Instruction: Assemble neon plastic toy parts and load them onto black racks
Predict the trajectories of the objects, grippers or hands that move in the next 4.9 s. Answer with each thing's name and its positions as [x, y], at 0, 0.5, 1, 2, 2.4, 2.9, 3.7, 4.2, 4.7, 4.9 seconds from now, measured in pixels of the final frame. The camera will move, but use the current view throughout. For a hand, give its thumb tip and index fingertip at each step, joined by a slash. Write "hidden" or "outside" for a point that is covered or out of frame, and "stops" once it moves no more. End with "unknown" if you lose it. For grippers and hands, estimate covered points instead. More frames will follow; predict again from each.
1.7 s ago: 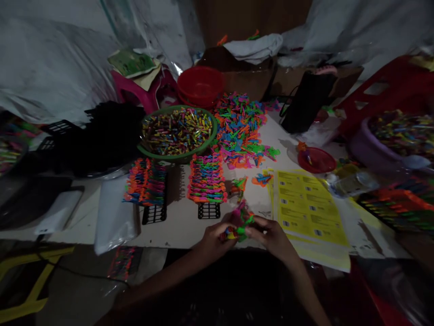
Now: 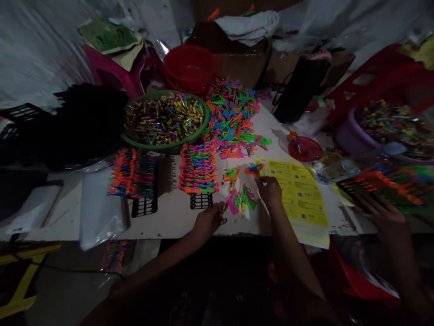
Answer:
orange and blue plastic toy: [254, 168] [254, 166] [228, 197] [224, 198] [248, 202] [237, 213] [249, 189] stops
blue toy with orange stem: hidden hidden hidden hidden hidden hidden [253, 150] [260, 165] [236, 217] [243, 205]
handful of small metallic toy parts: [222, 216] [222, 213] hidden hidden [216, 220] hidden hidden hidden hidden [212, 211]
left hand: [221, 214]/[224, 206] [224, 222]/[227, 214] [226, 206]/[229, 212] [227, 215]/[230, 215] [227, 218]/[228, 215] [223, 212]/[226, 207] [220, 218]/[223, 206] [221, 209]/[222, 208] [229, 216]/[230, 213] [223, 213]/[223, 208]
right hand: [256, 177]/[257, 180] [253, 168]/[260, 171] [236, 218]/[239, 220] [225, 202]/[225, 195] [242, 200]/[241, 197] [232, 206]/[225, 201] [250, 153]/[256, 152] [266, 172]/[266, 169] [246, 224]/[239, 206] [238, 211]/[236, 209]

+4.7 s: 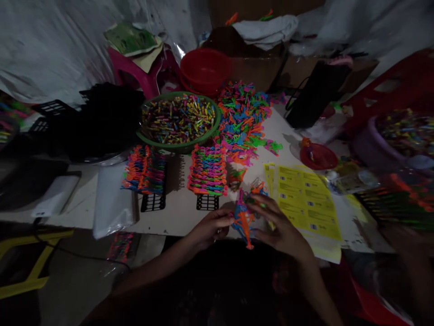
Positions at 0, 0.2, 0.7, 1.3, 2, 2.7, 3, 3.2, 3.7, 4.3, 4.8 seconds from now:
blue toy with orange stem: [243, 220] [251, 209] [243, 214] [251, 194] [251, 194] [251, 194] [251, 194] [251, 194] [251, 194] [248, 205] [226, 197]
pink toy with green stem: hidden hidden hidden hidden [245, 228] [236, 222] [235, 226] [234, 224] [216, 218] [195, 199] [196, 199]
handful of small metallic toy parts: hidden [220, 213] [223, 221] [219, 218] [217, 219] [216, 220] [218, 224] [218, 225] hidden hidden hidden
left hand: [237, 219]/[237, 216] [231, 216]/[231, 211] [234, 222]/[235, 215] [226, 220]/[226, 212] [239, 225]/[241, 225] [221, 225]/[224, 218] [223, 228]/[226, 221] [223, 228]/[225, 222] [207, 224]/[207, 217] [198, 201]/[195, 199] unknown
right hand: [254, 228]/[247, 210] [246, 214]/[244, 212] [235, 211]/[231, 213] unknown

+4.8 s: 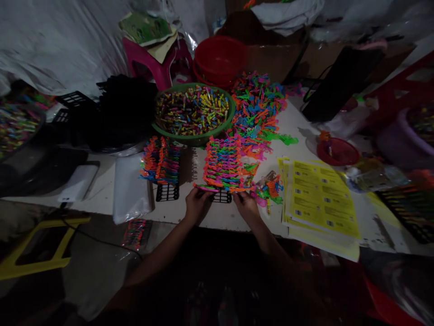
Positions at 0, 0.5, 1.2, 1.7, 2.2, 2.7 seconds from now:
orange and green plastic toy: [250, 170] [250, 170] [250, 170] [250, 170] [250, 170] [249, 211]
right hand: [234, 193]/[232, 195] [232, 195]/[232, 195] [231, 194]/[231, 195] [228, 193]/[229, 190] [250, 177]/[257, 175] [248, 213]/[241, 212]

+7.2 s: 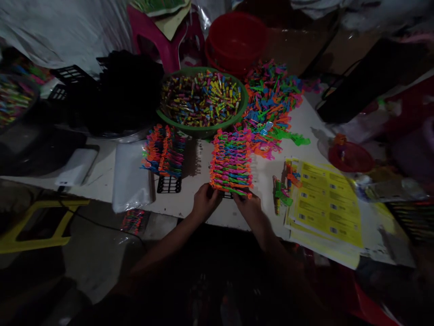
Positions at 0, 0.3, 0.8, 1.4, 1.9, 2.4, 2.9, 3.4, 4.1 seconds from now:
green and pink plastic toy: [281, 195] [281, 195] [281, 195] [253, 201] [213, 204] [213, 195] [213, 194] [215, 193] [218, 192]
orange and blue plastic toy: [292, 176] [292, 176] [292, 176] [292, 176] [311, 186] [244, 199] stops
left hand: [217, 189]/[216, 189] [217, 195]/[212, 189] [218, 201]/[218, 200] [253, 223]/[253, 218] [214, 210]/[216, 204] [213, 200]/[214, 195] [211, 198]/[211, 194] [213, 197]/[212, 194] [216, 196]/[214, 193]
right hand: [234, 192]/[233, 188] [236, 196]/[238, 190] [241, 190]/[238, 192] [262, 215]/[256, 220] [279, 189]/[275, 191] [237, 200]/[233, 199] [235, 198]/[234, 194] [234, 198]/[235, 194] [235, 198]/[234, 189]

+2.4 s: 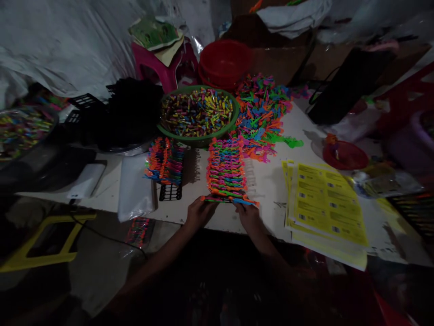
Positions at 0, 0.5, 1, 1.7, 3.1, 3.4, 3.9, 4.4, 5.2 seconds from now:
green and pink plastic toy: [212, 199] [212, 199] [214, 197] [217, 196] [222, 193] [221, 197] hidden hidden hidden
orange and blue plastic toy: [243, 202] [239, 201] [239, 201] [239, 200] [240, 198] [239, 201] [256, 222] hidden hidden
clear plastic bag: hidden hidden hidden hidden hidden hidden [129, 186] [155, 179] [285, 140]
left hand: [212, 204]/[213, 199] [210, 202]/[210, 198] [212, 201]/[211, 198] [215, 200]/[213, 198] [219, 199]/[214, 199] [217, 199]/[214, 202] [147, 191]/[148, 187] unknown
right hand: [236, 203]/[232, 203] [234, 202]/[233, 198] [233, 202]/[234, 197] [233, 201]/[233, 192] [230, 200]/[232, 203] [233, 200]/[234, 204] [248, 223]/[243, 214] [262, 210]/[256, 206] [314, 174]/[269, 165]

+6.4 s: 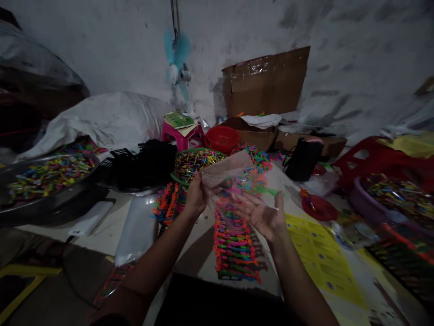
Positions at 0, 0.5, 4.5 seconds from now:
black rack filled with neon toys: [235, 242] [235, 242] [235, 257]
clear plastic bag: [231, 177] [239, 176] [224, 207]
left hand: [198, 171]/[210, 169] [199, 171]/[210, 170] [212, 229]/[212, 228]
right hand: [280, 190]/[244, 194] [257, 198]/[250, 193] [247, 236]/[245, 240]

